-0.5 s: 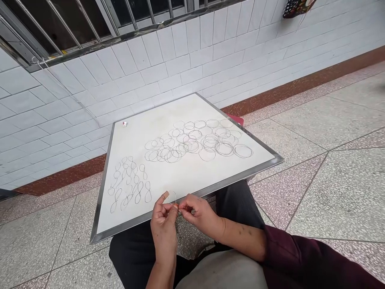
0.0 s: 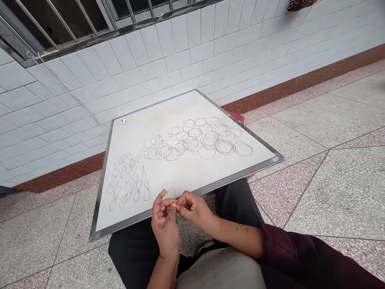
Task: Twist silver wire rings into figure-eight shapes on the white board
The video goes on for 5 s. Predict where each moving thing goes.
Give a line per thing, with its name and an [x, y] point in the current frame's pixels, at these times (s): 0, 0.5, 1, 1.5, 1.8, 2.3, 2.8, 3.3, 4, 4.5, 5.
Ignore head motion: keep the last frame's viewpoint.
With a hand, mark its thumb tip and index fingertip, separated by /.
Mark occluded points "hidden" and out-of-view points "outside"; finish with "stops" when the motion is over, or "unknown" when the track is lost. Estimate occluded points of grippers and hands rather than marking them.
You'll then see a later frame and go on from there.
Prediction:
silver wire figure-eight loop: [175, 202] [176, 211] [177, 209] [176, 208] [173, 209] [173, 210] [167, 203] [161, 193] [157, 193] [154, 187] [153, 187]
left hand: [174, 201]/[164, 192] [174, 211]/[163, 196] [175, 209]/[164, 195] [175, 207]/[169, 195] [172, 205]/[165, 197] [176, 212]/[167, 199] [169, 203]/[161, 194] [159, 193]/[152, 187] [153, 201]/[151, 193] [155, 204]/[159, 196] [154, 205]/[158, 196]
right hand: [175, 206]/[179, 209] [175, 212]/[179, 211] [176, 213]/[179, 211] [175, 210]/[178, 211] [173, 209]/[175, 208] [171, 203]/[168, 210] [166, 194]/[163, 199] [159, 184]/[156, 185] [156, 179]/[155, 180] [155, 178]/[154, 176] [160, 179]/[158, 178]

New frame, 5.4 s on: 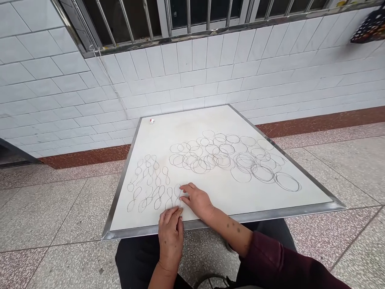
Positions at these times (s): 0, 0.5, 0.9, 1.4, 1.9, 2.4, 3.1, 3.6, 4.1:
silver wire figure-eight loop: [177, 197] [177, 197] [178, 195] [182, 211] [185, 214] [187, 218] stops
left hand: [180, 218]/[185, 208] [172, 206]/[169, 193] [173, 199]/[171, 192] [183, 210]/[179, 202] [186, 216]/[182, 208] [187, 220]/[186, 214] [185, 218]/[179, 209] [187, 219]/[180, 209] [187, 221]/[177, 206]
right hand: [181, 198]/[179, 190] [184, 193]/[178, 195] [188, 191]/[183, 193] [188, 210]/[181, 211] [186, 214]/[186, 215] [189, 214]/[189, 215] [188, 218]/[190, 220] stops

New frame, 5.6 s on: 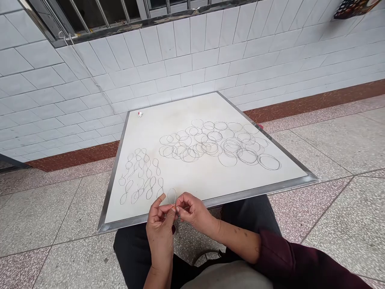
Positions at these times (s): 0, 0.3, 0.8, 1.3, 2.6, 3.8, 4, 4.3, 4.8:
left hand: [173, 206]/[164, 196] [172, 204]/[164, 195] [171, 203]/[162, 196] [180, 206]/[172, 196] [183, 210]/[176, 201] [179, 209]/[168, 200] [179, 209]/[169, 202] [181, 210]/[172, 202] [182, 212]/[174, 201]
right hand: [175, 210]/[178, 209] [177, 209]/[178, 209] [178, 208]/[176, 209] [180, 207]/[177, 207] [180, 208]/[178, 206] [179, 200]/[181, 205] [179, 198]/[180, 202] [180, 199]/[181, 202] [182, 197]/[182, 200]

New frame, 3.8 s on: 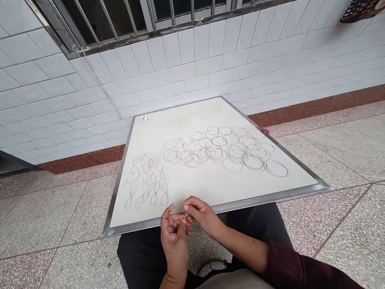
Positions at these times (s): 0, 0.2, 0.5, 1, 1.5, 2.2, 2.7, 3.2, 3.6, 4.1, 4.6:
silver wire figure-eight loop: [184, 215] [185, 213] [187, 215] [187, 216] [186, 215] [185, 217] [186, 219] [189, 223] [190, 223] [192, 226] [192, 228]
left hand: [183, 215]/[172, 205] [184, 215]/[173, 207] [186, 216]/[177, 208] [186, 218]/[178, 207] [185, 217]/[177, 207] [185, 216]/[176, 206] [186, 219]/[177, 208] [188, 222]/[179, 210] [193, 225]/[180, 209] [194, 227]/[183, 211] [195, 228]/[183, 212]
right hand: [183, 206]/[185, 210] [184, 204]/[184, 208] [185, 205]/[185, 208] [187, 203]/[186, 205] [187, 203]/[184, 204] [188, 213]/[186, 214] [187, 213]/[187, 214] [188, 215]/[188, 215] [190, 218]/[190, 217] [190, 222]/[190, 220] [192, 222]/[191, 223]

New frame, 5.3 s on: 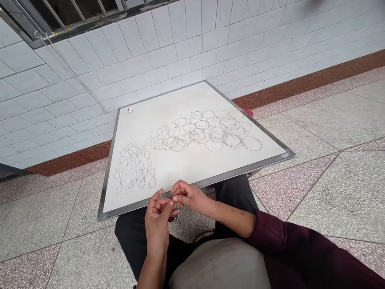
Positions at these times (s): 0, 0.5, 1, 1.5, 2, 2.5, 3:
left hand: [173, 199]/[163, 191] [173, 200]/[163, 190] [176, 200]/[166, 190] [173, 201]/[164, 191] [170, 197]/[166, 191] [165, 195]/[159, 188] [165, 195]/[160, 187]
right hand: [172, 198]/[173, 195] [172, 197]/[174, 196] [173, 198]/[174, 195] [172, 205]/[172, 199] [173, 207]/[174, 201] [172, 211]/[173, 206] [173, 216]/[172, 205]

